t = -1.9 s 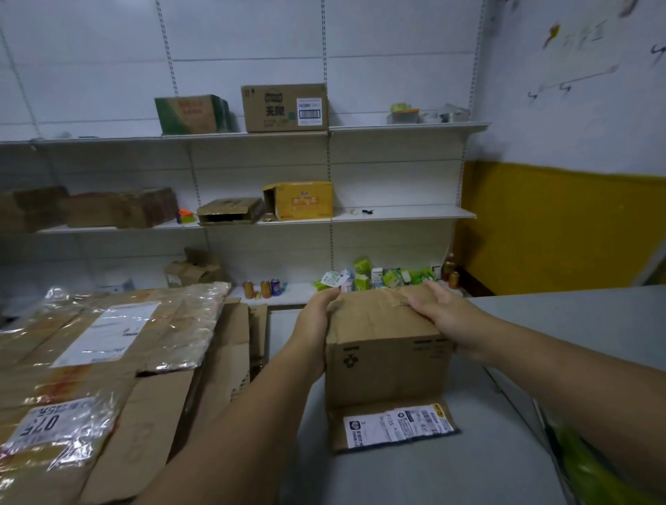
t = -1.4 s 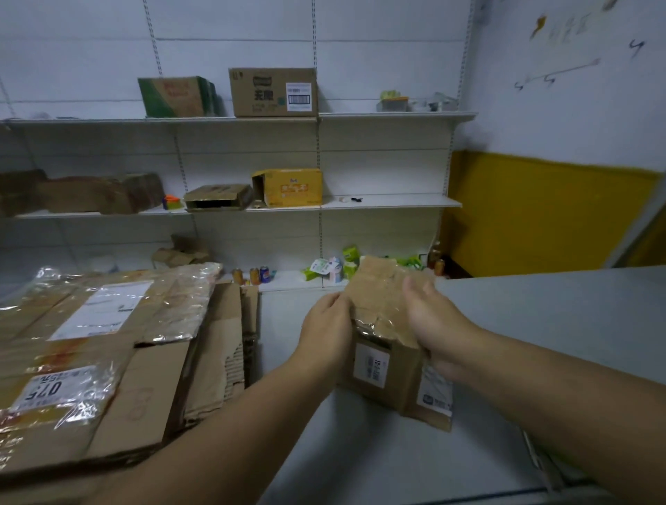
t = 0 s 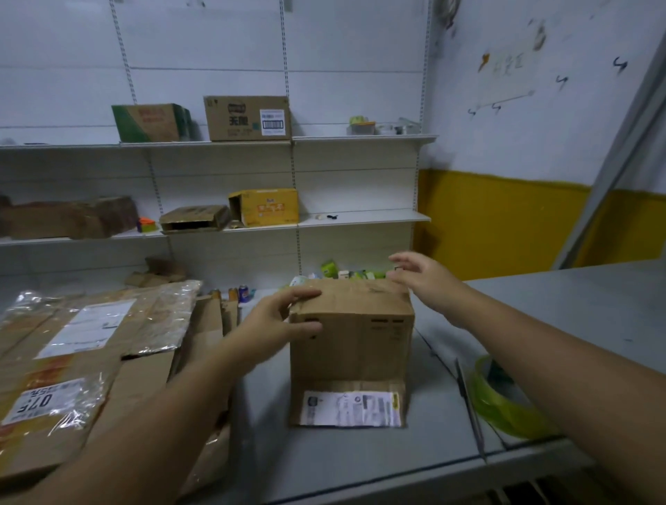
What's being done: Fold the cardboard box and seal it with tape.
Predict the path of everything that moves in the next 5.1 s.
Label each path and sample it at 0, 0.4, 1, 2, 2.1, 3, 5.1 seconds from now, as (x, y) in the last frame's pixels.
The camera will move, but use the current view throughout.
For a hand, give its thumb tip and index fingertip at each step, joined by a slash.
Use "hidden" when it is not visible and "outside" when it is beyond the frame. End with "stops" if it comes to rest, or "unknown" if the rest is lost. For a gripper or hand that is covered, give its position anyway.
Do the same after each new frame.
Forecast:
small brown cardboard box: (351, 344) (342, 336) (332, 329) stops
yellow-green tape roll: (512, 401) (512, 401) (522, 402) (528, 402) (527, 403) (462, 382) (435, 454)
slim metal utility knife: (470, 406) (470, 406) (470, 406) (441, 364) (439, 371) hidden hidden
left hand: (323, 326)/(326, 291) (343, 322)/(337, 294) (462, 400)/(457, 378) (442, 387)/(429, 398) (439, 389)/(423, 395) (413, 351)/(418, 355) (266, 290)/(278, 301)
right hand: (379, 271)/(381, 260) (355, 296)/(356, 297) (472, 363)/(493, 367) (473, 377)/(474, 350) (482, 377)/(480, 366) (437, 387)/(405, 330) (399, 434)/(367, 416)

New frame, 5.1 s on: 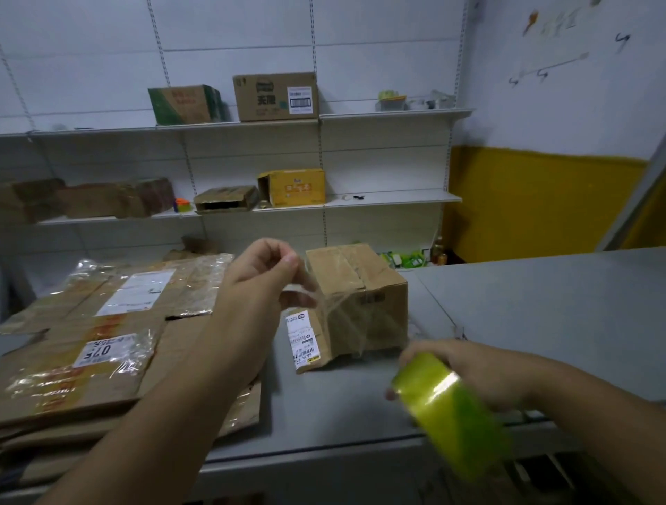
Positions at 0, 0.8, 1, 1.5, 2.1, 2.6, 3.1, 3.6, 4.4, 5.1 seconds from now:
yellow-green tape roll: (452, 414) (440, 441) (495, 431) (526, 346) (489, 285) (457, 316) (467, 336) (468, 340) (441, 363) (462, 371)
left hand: (293, 256)/(304, 267) (311, 246)/(316, 253) (301, 247)/(307, 255) (303, 288)/(310, 294) (307, 302)/(315, 307) (323, 298)/(324, 292) (321, 269)/(318, 243) (379, 303)/(378, 274) (377, 299)/(379, 296) (365, 290)/(369, 285)
right hand: (418, 399)/(387, 379) (393, 374)/(367, 371) (421, 367)/(392, 383) (460, 318)/(440, 331) (416, 279)/(391, 275) (400, 298)/(386, 292) (403, 310)/(395, 305) (401, 310)/(389, 306) (375, 323)/(384, 333) (428, 313)/(433, 370)

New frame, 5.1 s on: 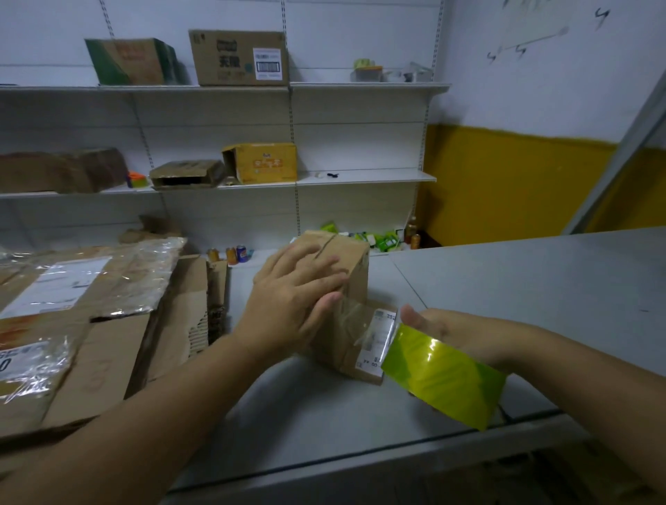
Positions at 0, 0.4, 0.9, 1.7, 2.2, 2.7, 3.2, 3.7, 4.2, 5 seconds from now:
small brown cardboard box: (335, 297) (312, 290) stops
yellow-green tape roll: (444, 377) (415, 388) (377, 408) (408, 402) (409, 401) (403, 401) (404, 398) (403, 397) (401, 411) (335, 354)
slim metal utility knife: hidden hidden (432, 365) (397, 309) (376, 312) (405, 306) (363, 325) (369, 321) (386, 307) (383, 203)
left hand: (335, 283)/(340, 275) (381, 334)/(405, 341) (378, 350)/(386, 353) (387, 337)/(394, 344) (387, 337)/(391, 341) (380, 341)/(384, 345) (382, 339)/(386, 341) (378, 338)/(384, 340) (384, 349)/(388, 353) (327, 287)/(337, 286)
right hand: (409, 315)/(410, 370) (383, 323)/(406, 365) (441, 343)/(411, 336) (395, 306)/(419, 312) (374, 309)/(401, 306) (399, 291)/(430, 294) (363, 318)/(388, 310) (369, 318)/(389, 306) (379, 305)/(404, 297) (355, 197)/(367, 203)

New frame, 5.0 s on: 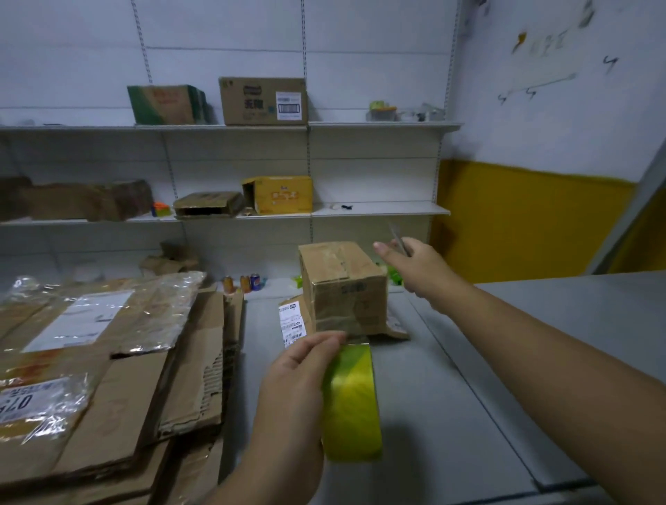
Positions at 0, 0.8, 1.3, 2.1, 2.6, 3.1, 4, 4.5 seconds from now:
small brown cardboard box: (341, 291) (341, 291) (341, 291) (367, 323) (363, 323) (372, 318) (367, 323) (380, 267)
yellow-green tape roll: (351, 402) (304, 418) (302, 425) (306, 429) stops
slim metal utility knife: (401, 244) (438, 281) (468, 352) (421, 283) (419, 289) (437, 286) (423, 295) (477, 296)
left hand: (346, 335)/(356, 334) (358, 446)/(378, 422) (357, 458)/(394, 388) (362, 330)/(353, 286) (365, 332)/(356, 285) (364, 324)/(351, 275) (342, 295)/(328, 277) (356, 303)/(349, 252)
right hand: (373, 239)/(385, 243) (407, 282)/(422, 303) (446, 334)/(442, 345) (407, 267)/(402, 300) (410, 284)/(396, 314) (427, 279)/(393, 293) (410, 294)/(396, 306) (451, 244)/(429, 268)

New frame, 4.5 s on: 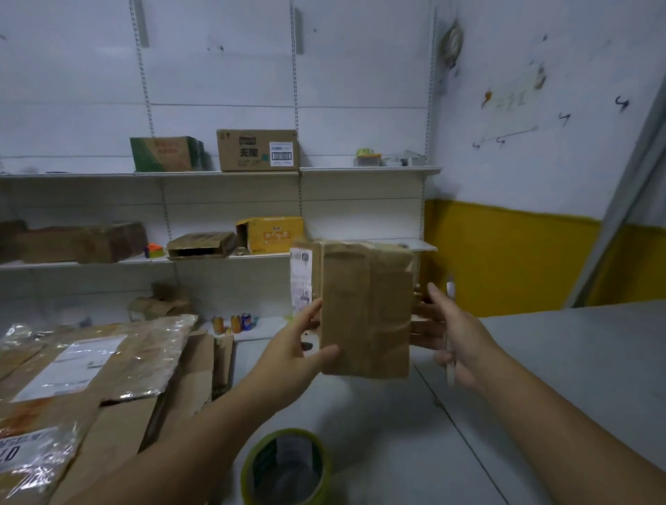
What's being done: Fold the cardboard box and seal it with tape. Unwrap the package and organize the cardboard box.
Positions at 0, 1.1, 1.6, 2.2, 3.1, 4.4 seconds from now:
small brown cardboard box: (359, 309) (404, 377) (397, 370) (379, 378) (386, 358) (531, 318)
slim metal utility knife: (451, 333) (469, 305) (481, 349) (459, 328) (488, 324) (639, 336)
left hand: (339, 343)/(332, 295) (407, 375)/(402, 333) (433, 324)/(426, 350) (367, 346)/(362, 323) (320, 274)/(296, 275) (554, 361)/(542, 347)
right hand: (424, 285)/(407, 307) (442, 308)/(457, 312) (446, 318)/(442, 325) (441, 341)/(434, 334) (467, 328)/(455, 344) (619, 325)/(617, 337)

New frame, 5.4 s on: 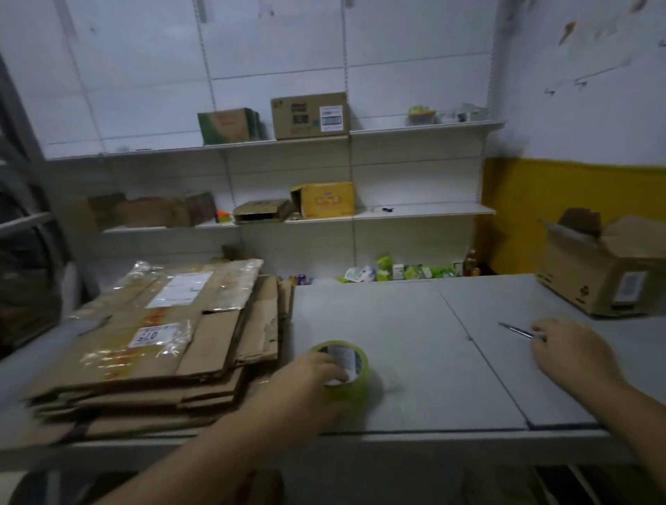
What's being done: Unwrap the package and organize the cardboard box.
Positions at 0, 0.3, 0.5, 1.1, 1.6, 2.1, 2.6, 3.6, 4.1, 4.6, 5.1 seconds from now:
yellow-green tape roll: (339, 375) (322, 372) stops
flattened taped box with white labels: (166, 318) (166, 318) (166, 318) (167, 312) (270, 238) (371, 224) (375, 238) (345, 270) (351, 275) (347, 286) (352, 281)
stack of flattened cardboard: (182, 385) (182, 385) (182, 385) (182, 385) (182, 385) (173, 351) (110, 350) (154, 317) stops
left hand: (355, 402)/(353, 371) (243, 310)/(247, 298) (144, 314)/(129, 303) (137, 332)/(116, 324) (180, 282)/(176, 283) (301, 348)/(300, 341) (241, 341)/(233, 342) (299, 291)/(292, 273) (304, 263)/(302, 251) (305, 295)/(304, 271) (301, 299)/(298, 275)
right hand: (544, 336)/(536, 334) (371, 299)/(368, 298) (241, 305)/(244, 311) (214, 303)/(227, 294) (324, 236)/(331, 229) (418, 222)/(419, 227) (423, 235)/(423, 239) (407, 277)/(413, 263) (408, 282)/(411, 269) (395, 300)/(403, 271) (409, 294)/(422, 277)

